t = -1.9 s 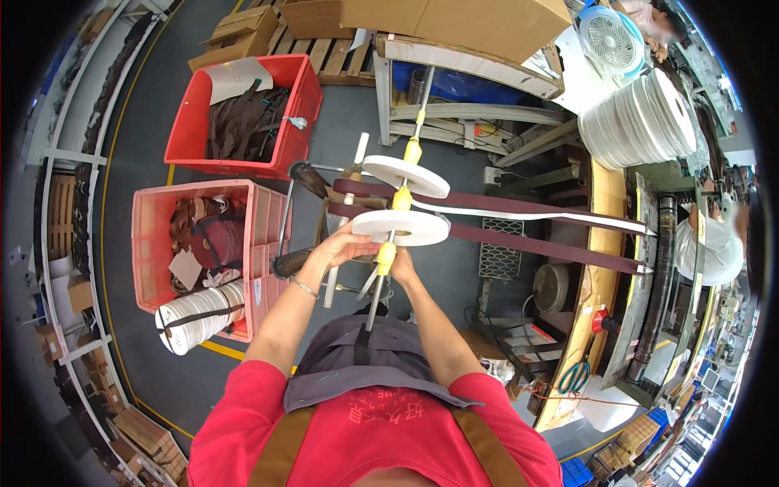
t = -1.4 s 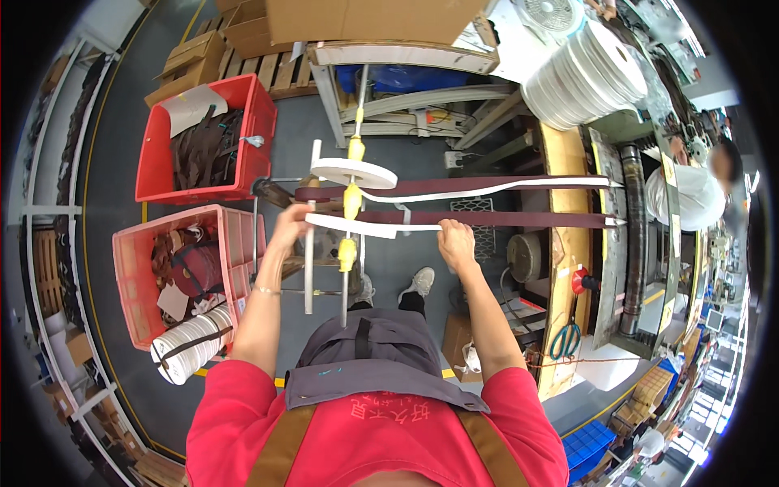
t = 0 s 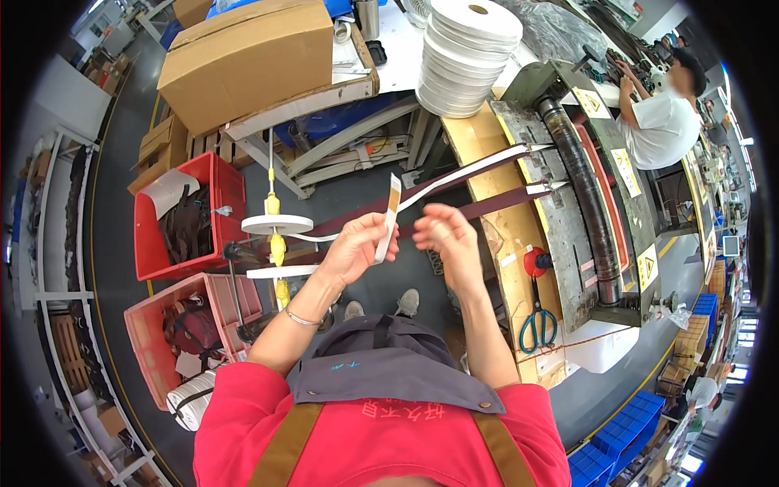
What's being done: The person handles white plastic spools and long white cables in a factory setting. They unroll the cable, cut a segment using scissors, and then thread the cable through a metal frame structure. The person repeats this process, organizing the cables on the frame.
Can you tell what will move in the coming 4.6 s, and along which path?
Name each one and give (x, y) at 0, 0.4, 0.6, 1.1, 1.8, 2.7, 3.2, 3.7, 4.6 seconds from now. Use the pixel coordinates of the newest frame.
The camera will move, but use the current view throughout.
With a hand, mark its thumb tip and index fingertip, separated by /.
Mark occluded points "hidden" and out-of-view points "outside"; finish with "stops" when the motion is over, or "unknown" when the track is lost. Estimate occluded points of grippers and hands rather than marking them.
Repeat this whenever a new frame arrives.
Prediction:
left hand: (386, 227)/(392, 227) (379, 231)/(385, 225) (383, 231)/(388, 227) (388, 234)/(392, 231) (384, 232)/(388, 233) (375, 225)/(380, 221) (387, 236)/(395, 234) (383, 236)/(390, 224) (385, 245)/(390, 217)
right hand: (428, 226)/(423, 214) (394, 240)/(390, 239) (395, 240)/(390, 242) (396, 234)/(394, 239) (397, 232)/(394, 238) (487, 217)/(481, 237) (413, 229)/(410, 231) (395, 232)/(395, 232) (397, 225)/(394, 228)

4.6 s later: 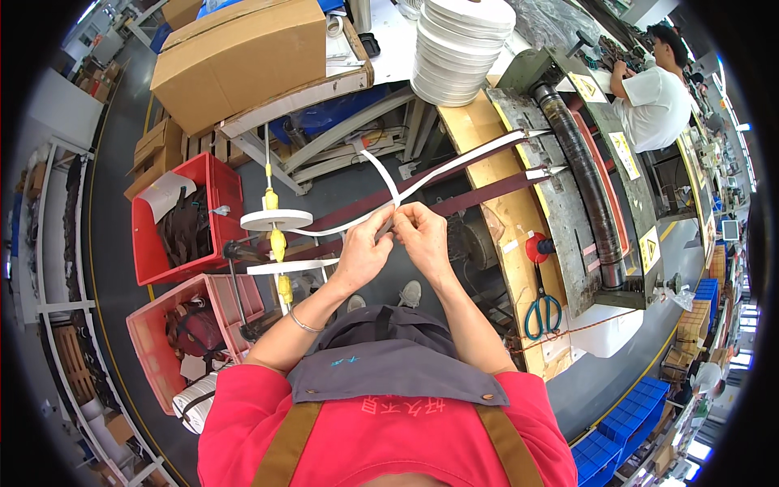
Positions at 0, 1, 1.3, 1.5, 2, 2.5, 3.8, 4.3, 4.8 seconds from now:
long white tape strip: (394, 198) (396, 208) (363, 216) (342, 195) (373, 169) (472, 202) (497, 243) (498, 242) (466, 237)
teal-handled scissors: (542, 307) (542, 307) (542, 307) (542, 307) (542, 307) (539, 304) (523, 293) (529, 282) (551, 314)
translucent tape backing strips: hidden hidden (385, 229) (390, 249) (417, 309) hidden hidden hidden hidden
left hand: (387, 234)/(391, 207) (387, 225)/(392, 221) (354, 190)/(360, 193) (339, 165)/(345, 168) (376, 154)/(392, 156) (459, 221)/(461, 227) (499, 245)/(492, 226) (499, 245)/(491, 222) (472, 232)/(473, 224)
right hand: (399, 215)/(396, 217) (395, 225)/(394, 232) (402, 236)/(402, 242) (411, 260)/(412, 264) (449, 324)/(451, 324) (535, 319)/(540, 314) (510, 289)/(500, 283) (514, 268)/(503, 281) (540, 324)/(551, 308)

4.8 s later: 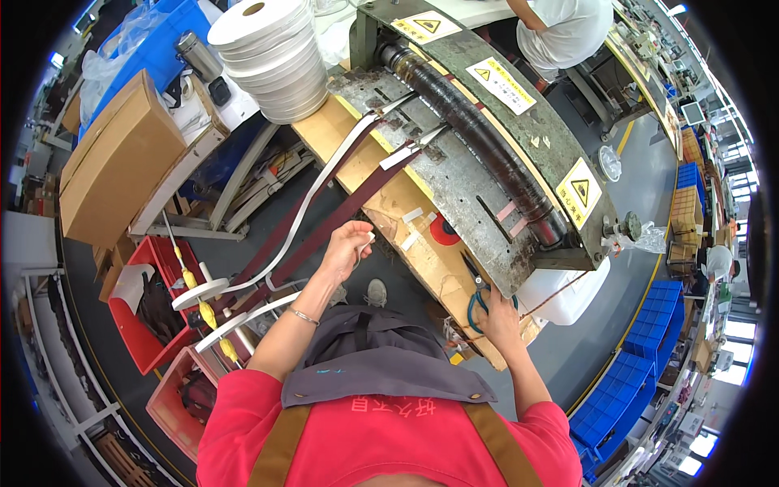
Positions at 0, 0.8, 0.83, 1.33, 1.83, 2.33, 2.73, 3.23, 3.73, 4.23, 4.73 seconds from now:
long white tape strip: (365, 243) (320, 250) (317, 250) (301, 248) (305, 246) (299, 248) (303, 247) (339, 250) (361, 194) (367, 173) (378, 175)
small white tape offcut: (411, 215) hidden hidden hidden (408, 234) (571, 363) hidden hidden hidden hidden hidden
left hand: (369, 236)/(370, 227) (320, 232)/(321, 221) (318, 231)/(319, 220) (298, 228)/(296, 217) (301, 225)/(300, 214) (294, 214)/(294, 205) (298, 213)/(297, 201) (343, 239)/(339, 220) (353, 197)/(357, 201) (361, 178)/(362, 180) (373, 178)/(376, 182)
right hand: (482, 305)/(489, 284) (417, 235)/(417, 231) (417, 235)/(418, 231) (417, 240)/(416, 231) (418, 242)/(412, 235) (577, 357)/(579, 357) (543, 346)/(543, 346) (350, 263)/(352, 252) (389, 190)/(386, 193) (397, 172)/(395, 175) (397, 171)/(396, 175)

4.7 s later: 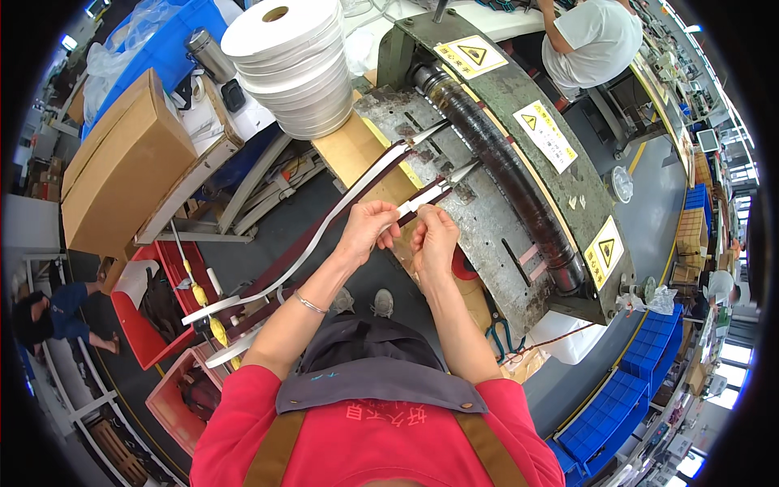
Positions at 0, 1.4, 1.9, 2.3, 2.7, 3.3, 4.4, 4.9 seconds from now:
long white tape strip: (403, 209) (414, 207) (363, 240) (352, 255) (316, 288) (317, 295) (314, 282) (314, 282)
translucent tape backing strips: hidden hidden hidden hidden hidden (305, 315) (295, 287) (270, 293)
left hand: (397, 212)/(400, 215) (406, 208)/(409, 210) (341, 256)/(347, 255) (319, 289)/(325, 285) (281, 287)/(282, 287) (294, 289)/(283, 293) (290, 274)/(292, 275) (261, 265)/(257, 270)
right hand: (422, 206)/(421, 210) (424, 209)/(419, 216) (423, 197)/(414, 204) (440, 195)/(430, 189) (321, 287)/(317, 275) (307, 317)/(303, 316) (283, 316)/(273, 302) (326, 327)/(323, 307)

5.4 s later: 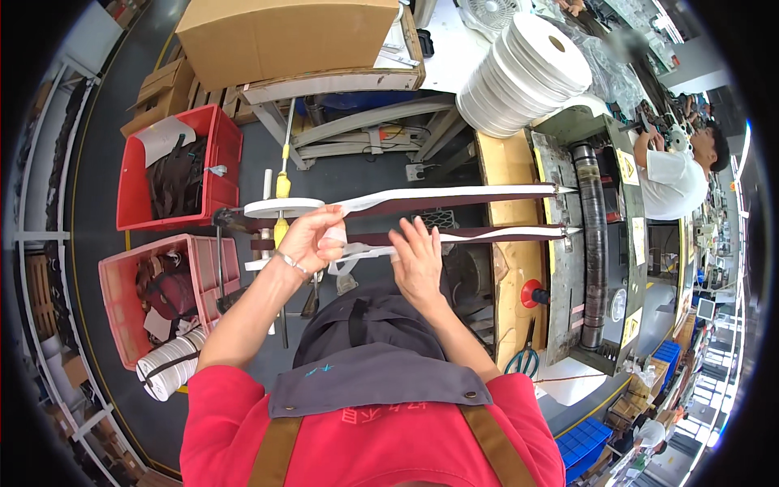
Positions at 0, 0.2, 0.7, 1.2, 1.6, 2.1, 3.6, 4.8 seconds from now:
translucent tape backing strips: (337, 241) (343, 263) (307, 294) (294, 295) (221, 245) (212, 296) (220, 269) (210, 241)
left hand: (337, 212)/(338, 210) (331, 236)/(337, 232) (292, 262)/(307, 257) (268, 234)/(272, 261) (194, 221)/(185, 247) (191, 309)/(199, 297) (208, 270)/(205, 247) (202, 230)/(211, 218)
right hand: (396, 253)/(396, 228) (363, 248)/(355, 230) (304, 281)/(298, 271) (350, 297)/(343, 260) (330, 241)/(320, 217) (336, 219)/(327, 211) (340, 233)/(326, 220) (328, 242)/(324, 236)

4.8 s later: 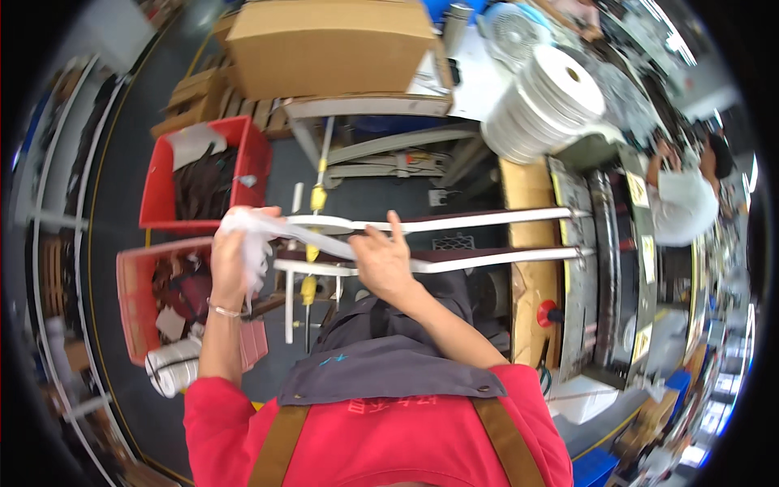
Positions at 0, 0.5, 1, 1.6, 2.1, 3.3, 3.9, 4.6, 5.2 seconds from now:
translucent tape backing strips: (251, 237) (325, 266) (313, 273) (337, 308) (359, 250) (338, 268) (335, 239) (313, 220) (312, 247)
left hand: (246, 225)/(255, 214) (318, 271)/(325, 256) (305, 244)/(324, 247) (339, 259)/(353, 253) (358, 244)/(368, 236) (348, 256)/(354, 254) (351, 231)/(362, 227) (320, 206)/(334, 184) (300, 222)/(331, 209)
right hand: (362, 251)/(359, 245) (370, 245)/(365, 233) (356, 246)/(366, 204) (337, 254)/(341, 225) (349, 303)/(338, 288) (364, 261)/(369, 254) (373, 254)/(378, 247) (385, 246)/(385, 237) (392, 243)/(390, 229)

